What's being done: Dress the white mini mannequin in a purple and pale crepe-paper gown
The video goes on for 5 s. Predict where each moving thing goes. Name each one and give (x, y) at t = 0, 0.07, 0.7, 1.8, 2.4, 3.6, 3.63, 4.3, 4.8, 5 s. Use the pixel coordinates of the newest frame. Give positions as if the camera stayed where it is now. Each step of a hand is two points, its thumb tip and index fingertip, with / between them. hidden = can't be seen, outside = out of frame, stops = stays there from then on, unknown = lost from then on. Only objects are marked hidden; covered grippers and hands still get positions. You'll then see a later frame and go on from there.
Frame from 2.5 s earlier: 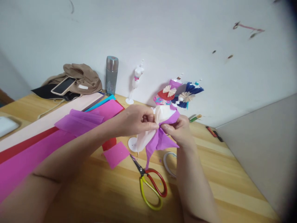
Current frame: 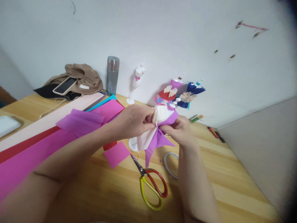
white mini mannequin draped in purple and pale crepe paper: (155, 126) (156, 125) (155, 121) (156, 121) (157, 121) (155, 117) (155, 118) (154, 118) (153, 113) (154, 112)
left hand: (150, 124)/(151, 126) (150, 123)/(150, 124) (156, 121)/(158, 119) (160, 123)/(163, 117) (159, 122)/(161, 118) (158, 116)/(161, 114) (158, 116)/(161, 114) (161, 123)/(160, 116) (158, 115)/(159, 108) (157, 114)/(157, 107)
right hand: (157, 126)/(162, 128) (157, 125)/(163, 127) (157, 119)/(160, 120) (173, 109)/(174, 105) (174, 110)/(176, 101) (158, 121)/(155, 127) (158, 121)/(155, 127) (157, 122)/(158, 130) (182, 112)/(181, 114) (167, 112)/(170, 103)

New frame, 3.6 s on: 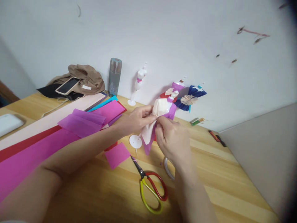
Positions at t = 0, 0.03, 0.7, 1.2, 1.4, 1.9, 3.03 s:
left hand: (160, 118)/(162, 117) (159, 118)/(162, 117) (162, 126)/(161, 118) (159, 117)/(160, 111) (158, 116)/(159, 109) (158, 118)/(160, 112) (158, 114)/(158, 108)
right hand: (159, 123)/(156, 129) (159, 123)/(156, 129) (159, 125)/(159, 132) (183, 115)/(183, 117) (169, 115)/(171, 106) (168, 113)/(171, 114) unknown

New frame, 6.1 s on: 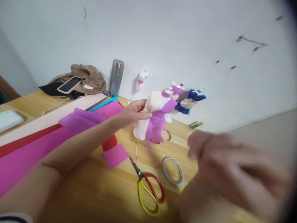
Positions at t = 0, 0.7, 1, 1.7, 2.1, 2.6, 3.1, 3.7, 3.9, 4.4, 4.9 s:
white mini mannequin draped in purple and pale crepe paper: (154, 115) (173, 144) (167, 118) (155, 118) (156, 122) (158, 126) (160, 129) (157, 123) (158, 124) (156, 119) (156, 121)
left hand: (154, 116)/(159, 110) (160, 151)/(167, 153) (164, 122)/(171, 110) (162, 118)/(164, 106) (163, 123)/(166, 112) (166, 126)/(168, 121) (167, 129)/(171, 122) (163, 122)/(165, 116) (165, 123)/(166, 119) (162, 119)/(162, 112) (162, 120)/(166, 110)
right hand: (224, 165)/(214, 168) (194, 120)/(192, 117) (191, 118)/(191, 116) (163, 117)/(163, 112) (168, 115)/(168, 109) (169, 118)/(168, 111) (178, 115)/(178, 129) (175, 114)/(173, 113) (175, 114)/(174, 115) (165, 118)/(163, 114) (158, 119)/(157, 117)

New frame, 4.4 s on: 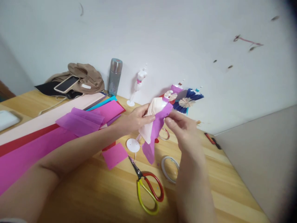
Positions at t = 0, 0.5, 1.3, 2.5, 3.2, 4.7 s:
left hand: (160, 118)/(161, 111) (160, 119)/(164, 109) (158, 112)/(159, 98) (159, 115)/(157, 106) (158, 119)/(157, 110) (153, 113)/(150, 111)
right hand: (163, 117)/(161, 113) (157, 118)/(156, 116) (158, 117)/(158, 116) (154, 121)/(155, 116) (154, 121)/(155, 116) (164, 116)/(166, 116)

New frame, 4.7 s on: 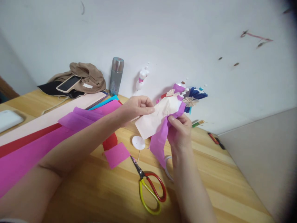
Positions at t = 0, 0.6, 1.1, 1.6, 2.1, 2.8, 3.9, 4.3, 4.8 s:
left hand: (156, 112)/(153, 110) (152, 108)/(149, 111) (156, 113)/(154, 118) (154, 105)/(151, 108) (155, 105)/(152, 108) (153, 107)/(150, 109) (159, 115)/(154, 117) (150, 108)/(154, 109) (159, 117)/(157, 115)

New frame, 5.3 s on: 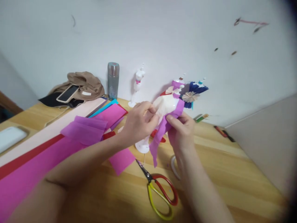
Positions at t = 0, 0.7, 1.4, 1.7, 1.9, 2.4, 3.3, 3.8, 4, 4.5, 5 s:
white mini mannequin draped in purple and pale crepe paper: (162, 116) (158, 114) (167, 117) (168, 117) (169, 116) (168, 116) (169, 117) (168, 116) (169, 116) (166, 118) (167, 117)
left hand: (158, 116)/(158, 118) (162, 114)/(162, 119) (160, 113)/(158, 118) (157, 112)/(156, 119) (161, 113)/(159, 118) (161, 116)/(158, 120) (161, 114)/(158, 118) (160, 117)/(162, 119) (160, 111)/(158, 115) (157, 109)/(154, 118) (157, 113)/(155, 116)
right hand: (170, 116)/(173, 117) (172, 113)/(171, 111) (169, 115)/(169, 112) (171, 115)/(170, 113) (170, 115)/(170, 112) (170, 116)/(170, 113) (170, 115)/(171, 115) (170, 115)/(170, 114) (171, 115)/(172, 116) (166, 117)/(166, 112) (168, 116)/(168, 112)

